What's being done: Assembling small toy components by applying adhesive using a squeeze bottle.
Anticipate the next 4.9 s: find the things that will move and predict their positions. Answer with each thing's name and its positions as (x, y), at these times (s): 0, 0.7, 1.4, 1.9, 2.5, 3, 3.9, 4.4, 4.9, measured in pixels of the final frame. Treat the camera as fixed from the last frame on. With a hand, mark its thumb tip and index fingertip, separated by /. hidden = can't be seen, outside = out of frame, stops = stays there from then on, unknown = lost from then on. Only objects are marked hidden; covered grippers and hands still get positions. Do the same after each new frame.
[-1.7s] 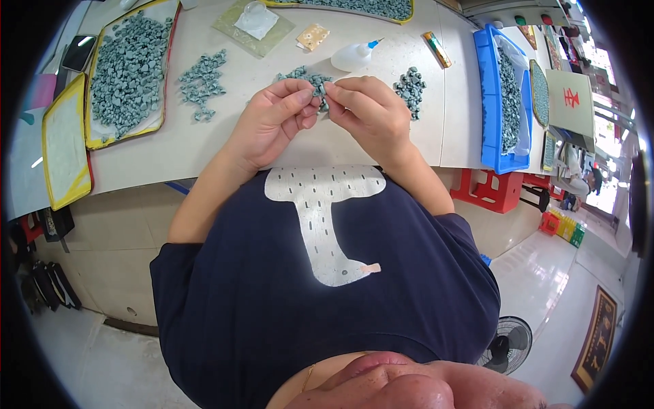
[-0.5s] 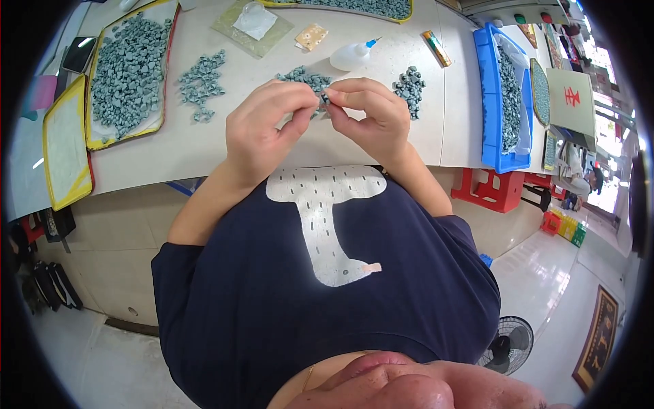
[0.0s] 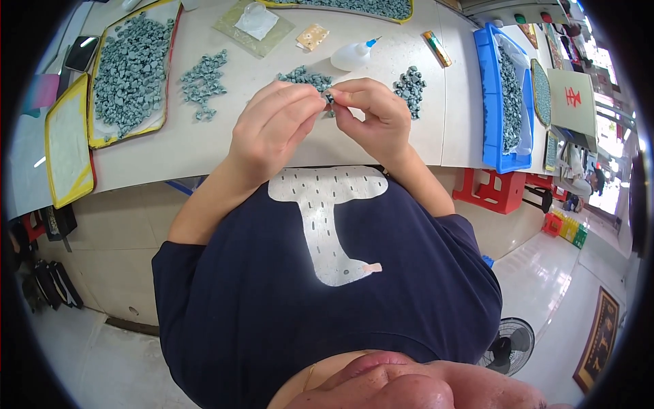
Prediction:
small tan pad: (312, 37) (312, 37) (312, 37) (320, 24) (297, 94) (299, 88) (350, 87) (384, 62) (352, 66)
small grey-green toy assembly: (328, 98) (328, 101) hidden hidden hidden (299, 93) (292, 90) (288, 76) hidden
left hand: (314, 108)/(317, 99) (317, 111)/(320, 102) (297, 105)/(299, 100) unknown
right hand: (334, 107)/(334, 99) (336, 110)/(330, 97) (406, 27)/(398, 16) (345, 24)/(337, 16) (333, 115)/(315, 100) (340, 100)/(331, 88) (371, 94)/(364, 80) (392, 60)/(386, 45) (342, 60)/(346, 47)

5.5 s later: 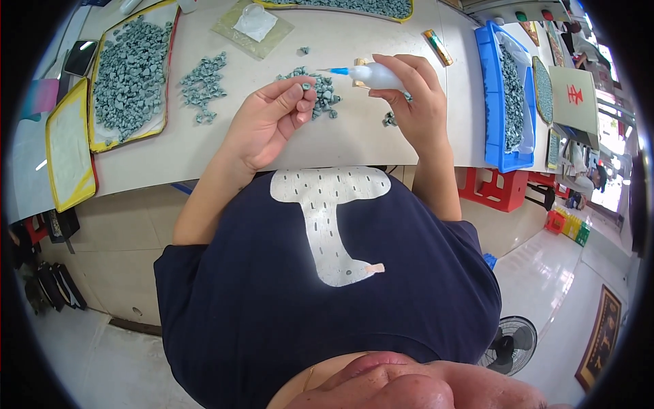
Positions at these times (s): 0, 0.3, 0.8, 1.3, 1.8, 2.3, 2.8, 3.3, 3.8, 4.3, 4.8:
white squeeze bottle with blue nozzle: (378, 76) (375, 82) (387, 86) (410, 67) (374, 70) (369, 78) (389, 39) (362, 41) stops
small grey-green toy socket piece: (306, 87) (301, 84) (314, 88) (311, 88) (304, 88) (301, 89) (304, 90) (318, 93) (322, 97) (323, 95) (313, 93)
small grey-green toy piece: hidden hidden hidden hidden hidden hidden hidden hidden (419, 67) (371, 74) (324, 91)
left hand: (296, 88)/(311, 83) (292, 84)/(302, 79) (303, 88)/(311, 83) (302, 89)/(309, 83) (295, 88)/(303, 81) (294, 87)/(301, 83) (296, 89)/(304, 84) (306, 94)/(315, 89) (311, 96)/(321, 90) (309, 95)/(321, 89) (299, 94)/(312, 86)
right hand: (372, 87)/(378, 57) (378, 91)/(377, 65) (391, 92)/(387, 70) (395, 79)/(407, 55) (381, 75)/(382, 54) (380, 83)/(372, 65) (378, 53)/(394, 28) (410, 53)/(417, 36) (421, 65)/(426, 63) (373, 78)/(368, 65) (328, 99)/(324, 84)

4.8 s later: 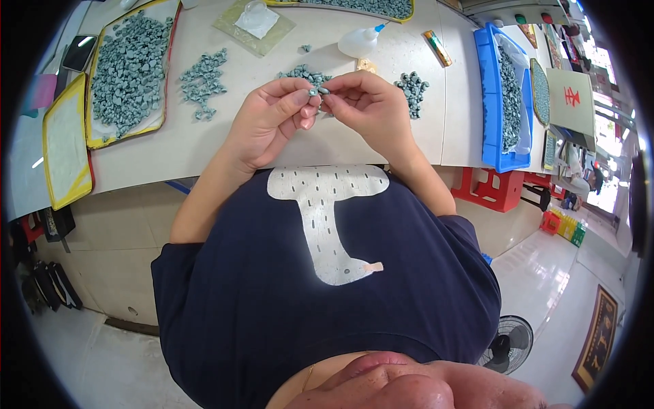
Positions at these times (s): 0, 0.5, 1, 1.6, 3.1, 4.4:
white squeeze bottle with blue nozzle: (359, 42) (359, 42) (359, 42) (359, 42) (387, 66) (370, 83)
right hand: (328, 99)/(323, 84) (334, 92)/(331, 78) (328, 94)/(325, 84) (330, 100)/(330, 91) (374, 77)/(383, 53) (377, 92)/(372, 68)

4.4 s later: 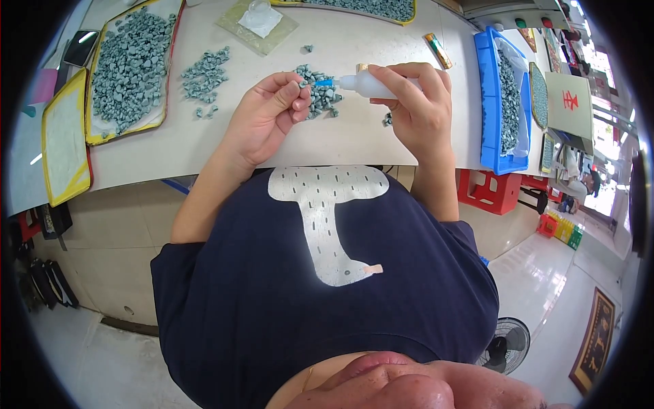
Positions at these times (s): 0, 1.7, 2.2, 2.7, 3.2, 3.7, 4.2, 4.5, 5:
white squeeze bottle with blue nozzle: (372, 84) (365, 46) stops
small grey-green toy piece: hidden hidden (366, 72) (313, 86) (309, 84) (308, 84) (307, 85) (316, 80) (308, 84)
right hand: (379, 93)/(374, 69) (409, 71)/(411, 62) (374, 77)/(372, 64) (321, 94)/(316, 78) (320, 91)/(316, 80) (315, 92)/(314, 83) (315, 92)/(313, 84) (320, 89)/(321, 81) (314, 93)/(315, 84)

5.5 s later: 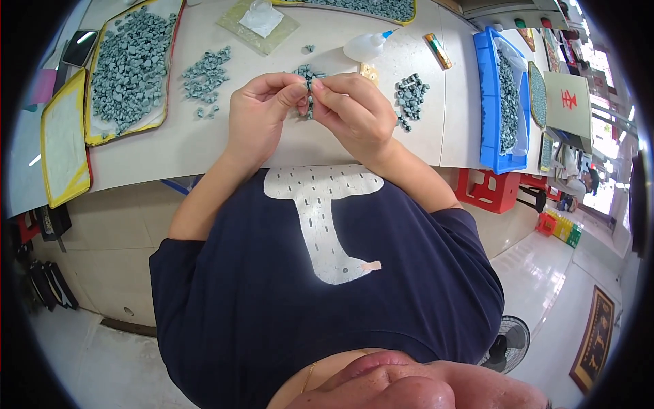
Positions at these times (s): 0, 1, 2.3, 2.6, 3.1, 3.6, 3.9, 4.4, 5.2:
small grey-green toy socket piece: (308, 86) (328, 96) (343, 103) (346, 105) (345, 96) (343, 96) (326, 88) (330, 91) hidden
small grey-green toy piece: (311, 86) (335, 96) (348, 104) (350, 107) (349, 96) (348, 97) (344, 95) (337, 91) hidden
left hand: (297, 88)/(301, 81) (319, 101)/(318, 90) (327, 127)/(339, 107) (330, 127)/(342, 107) (326, 110)/(341, 94) (328, 104)/(335, 92) (323, 95)/(320, 87) (325, 91)/(324, 88) (227, 104)/(225, 95)
right hand: (316, 93)/(317, 87) (339, 98)/(345, 90) (347, 109)/(352, 100) (346, 113)/(355, 107) (348, 103)/(356, 96) (347, 104)/(351, 89) (348, 98)/(350, 78) (339, 102)/(334, 82) (378, 58)/(400, 37)

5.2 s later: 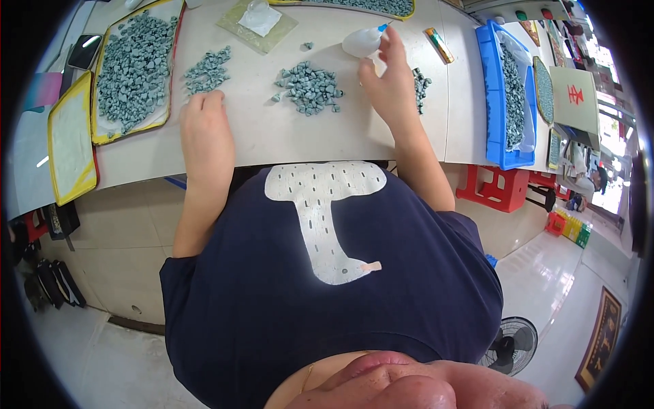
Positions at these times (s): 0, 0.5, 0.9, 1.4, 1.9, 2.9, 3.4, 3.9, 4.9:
white squeeze bottle with blue nozzle: (363, 42) (380, 56) (381, 69) (360, 76) (357, 75) (378, 57) (363, 40) (356, 40) (356, 40)
small grey-green toy socket piece: hidden (292, 84) (307, 84) (294, 82) (298, 83) (300, 81) (312, 87) (314, 93) (314, 97)
small grey-green toy piece: hidden hidden hidden hidden hidden hidden hidden (414, 70) (322, 93)
left hand: (221, 103)/(219, 94) (284, 86)/(283, 82) (295, 81)/(305, 81) (286, 83)/(294, 76) (288, 84)/(297, 76) (288, 84)/(296, 77) (302, 91)/(309, 84) (305, 96)/(311, 89) (302, 106)/(304, 93)
right hand: (365, 54)/(386, 32) (361, 64)/(376, 39) (360, 87)/(374, 51) (363, 86)/(365, 60) (368, 82)/(366, 60) (371, 69)/(384, 46) (364, 50)/(376, 32) (416, 70)/(416, 65) (333, 99)/(325, 83)

